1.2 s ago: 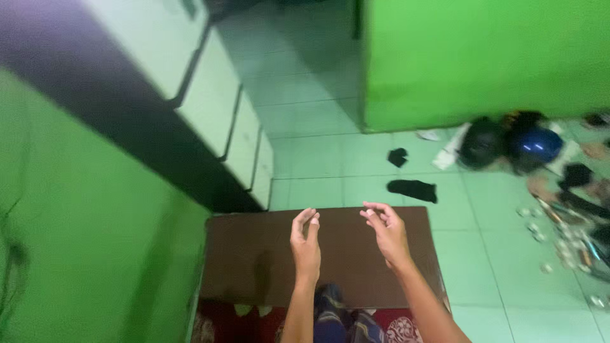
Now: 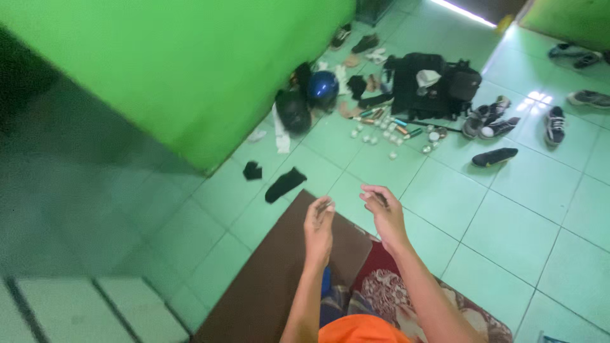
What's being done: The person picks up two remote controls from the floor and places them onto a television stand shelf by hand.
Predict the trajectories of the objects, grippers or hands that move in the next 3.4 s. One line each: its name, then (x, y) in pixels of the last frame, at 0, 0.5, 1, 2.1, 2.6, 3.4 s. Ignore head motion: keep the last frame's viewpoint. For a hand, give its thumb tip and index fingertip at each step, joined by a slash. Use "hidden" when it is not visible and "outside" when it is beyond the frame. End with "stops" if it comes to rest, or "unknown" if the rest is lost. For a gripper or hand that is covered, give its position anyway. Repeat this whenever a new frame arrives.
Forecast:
left hand: (331, 208)/(329, 199) (363, 169)/(364, 162) (456, 203)/(460, 197) (481, 320)/(488, 328) outside outside
right hand: (370, 195)/(365, 189) (420, 189)/(417, 185) (504, 236)/(504, 232) outside outside outside

